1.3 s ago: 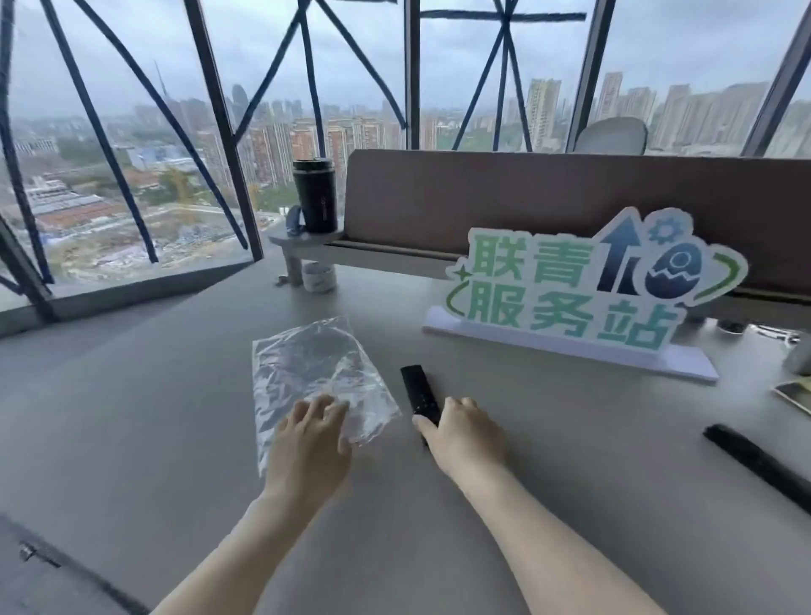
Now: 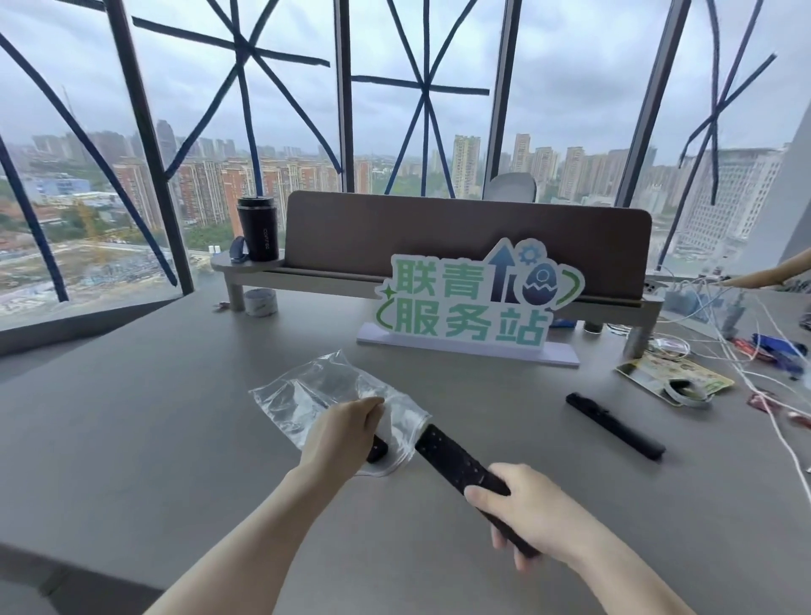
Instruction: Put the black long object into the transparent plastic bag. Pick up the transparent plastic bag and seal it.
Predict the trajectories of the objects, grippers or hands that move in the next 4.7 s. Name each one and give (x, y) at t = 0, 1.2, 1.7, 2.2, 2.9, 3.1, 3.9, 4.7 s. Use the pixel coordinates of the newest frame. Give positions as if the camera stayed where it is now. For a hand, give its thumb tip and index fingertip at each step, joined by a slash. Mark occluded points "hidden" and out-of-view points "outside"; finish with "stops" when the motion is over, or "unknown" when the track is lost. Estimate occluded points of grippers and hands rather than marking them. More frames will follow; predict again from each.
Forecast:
transparent plastic zip bag: (336, 406) (361, 412) (353, 418) (352, 426) (402, 386) (418, 382) (437, 395) (437, 410)
long black remote control: (371, 446) hidden hidden (317, 419) (359, 447) (382, 445) (386, 454) (366, 464)
long black remote control: (475, 486) (404, 443) (381, 436) (358, 430) (391, 452) (417, 448) (422, 460) (400, 481)
long black remote control: (615, 426) (585, 440) (390, 433) (387, 467) (420, 447) (439, 442) (453, 470) (437, 507)
left hand: (376, 403)/(383, 402) (410, 397)/(417, 394) (388, 409)/(395, 412) (317, 481)/(341, 434) (346, 314)/(346, 297) (341, 313)/(345, 304) (390, 289)/(390, 292) (390, 279)/(394, 281)
right hand: (471, 491)/(488, 508) (588, 446)/(597, 460) (439, 454)/(428, 465) (441, 429)/(427, 419) (479, 295)/(460, 286) (489, 283)/(475, 282) (412, 290)/(419, 299) (404, 273)/(414, 291)

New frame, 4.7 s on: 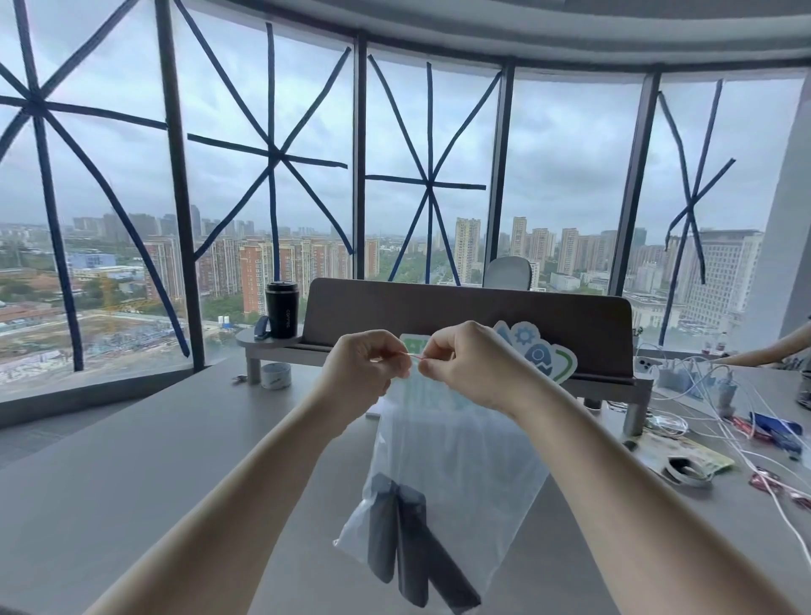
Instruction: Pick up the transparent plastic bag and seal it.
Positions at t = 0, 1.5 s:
transparent plastic zip bag: (444, 479) (337, 417)
long black remote control: (383, 527) (301, 456)
long black remote control: (412, 545) (322, 460)
long black remote control: (445, 571) (352, 478)
left hand: (404, 365)/(408, 367) (273, 339)/(286, 338)
right hand: (416, 360)/(424, 375) (382, 320)/(385, 336)

